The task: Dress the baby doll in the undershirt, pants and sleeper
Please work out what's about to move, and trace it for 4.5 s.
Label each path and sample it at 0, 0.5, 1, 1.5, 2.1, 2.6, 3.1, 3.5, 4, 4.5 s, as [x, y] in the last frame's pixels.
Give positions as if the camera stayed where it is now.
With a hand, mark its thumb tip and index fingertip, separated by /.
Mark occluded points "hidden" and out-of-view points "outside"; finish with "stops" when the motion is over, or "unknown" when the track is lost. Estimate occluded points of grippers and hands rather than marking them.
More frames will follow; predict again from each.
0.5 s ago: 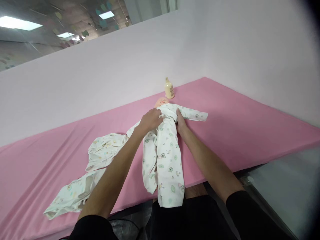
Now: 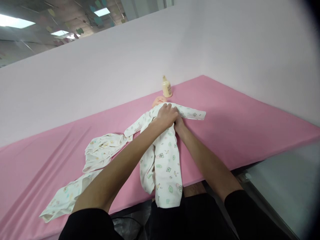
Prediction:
left hand: [172, 117]/[172, 118] [168, 113]/[166, 113] [172, 121]/[174, 121] [175, 120]/[176, 121] [173, 117]/[171, 117] [165, 111]/[160, 113] [165, 113]/[165, 110] [164, 117]/[164, 120] [151, 118]/[155, 120] [156, 117]/[158, 109]

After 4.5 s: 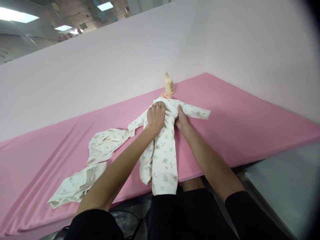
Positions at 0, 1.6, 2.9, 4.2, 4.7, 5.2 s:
white printed baby pants: [159, 148] [160, 148] [160, 149] [159, 143] [155, 146] [154, 153]
white printed long-sleeved baby top: [168, 104] [168, 104] [168, 104] [167, 104] [164, 106] [157, 110]

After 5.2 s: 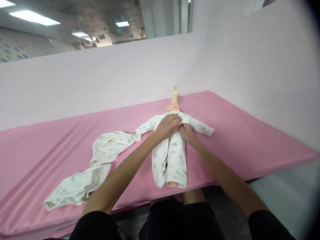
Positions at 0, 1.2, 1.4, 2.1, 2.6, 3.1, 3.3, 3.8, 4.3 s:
white printed long-sleeved baby top: [171, 118] [171, 118] [170, 119] [170, 123] [171, 125] stops
left hand: [179, 122]/[179, 123] [158, 127]/[159, 128] [155, 125]/[156, 125] [161, 139]/[161, 138] [154, 142]/[154, 133] [146, 140]/[148, 143] [148, 141]/[150, 143] [154, 137]/[153, 137] [155, 140]/[154, 136]
right hand: [178, 123]/[177, 125] [180, 126]/[183, 127] [181, 124]/[181, 127] [179, 142]/[177, 143] [184, 139]/[186, 137] [194, 135]/[196, 135] [192, 138]/[193, 137] [188, 143]/[188, 145] [189, 139]/[188, 141]

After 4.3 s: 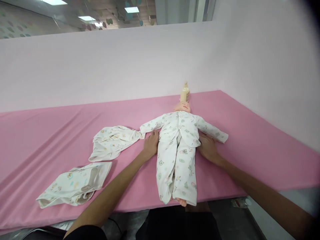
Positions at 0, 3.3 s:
right hand: [198, 143]/[197, 145] [198, 141]/[195, 137]

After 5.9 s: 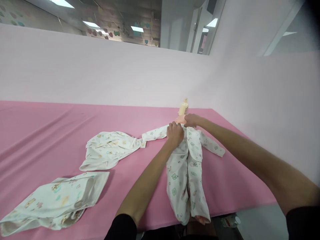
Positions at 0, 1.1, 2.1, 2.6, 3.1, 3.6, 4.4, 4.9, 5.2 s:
left hand: [181, 128]/[179, 127] [182, 124]/[182, 127] [183, 129]/[186, 128] [185, 129]/[181, 130] [181, 128]/[177, 128] [180, 132]/[180, 133] [186, 135]/[185, 138] stops
right hand: [185, 127]/[188, 126] [198, 124]/[200, 125] [188, 130]/[192, 131] [191, 131]/[194, 132] [189, 137]/[193, 136] [190, 138]/[191, 139] [195, 138]/[197, 139] [192, 136]/[195, 139] [192, 137]/[194, 140]

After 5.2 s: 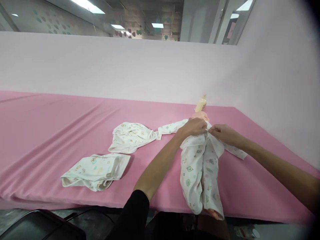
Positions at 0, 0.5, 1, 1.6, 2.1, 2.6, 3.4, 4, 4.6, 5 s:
white printed long-sleeved baby top: [203, 136] [208, 130] [209, 130] [178, 134] [176, 134] [175, 135] [174, 134] [174, 134] [175, 136] [175, 136]
left hand: [205, 130]/[200, 131] [170, 116]/[168, 117] [179, 121]/[175, 119] [175, 119]/[173, 120] [178, 125]/[172, 124] [166, 129]/[163, 129] [171, 123]/[167, 123] [170, 123]/[166, 124] [166, 129]/[164, 129] [173, 129]/[172, 129]

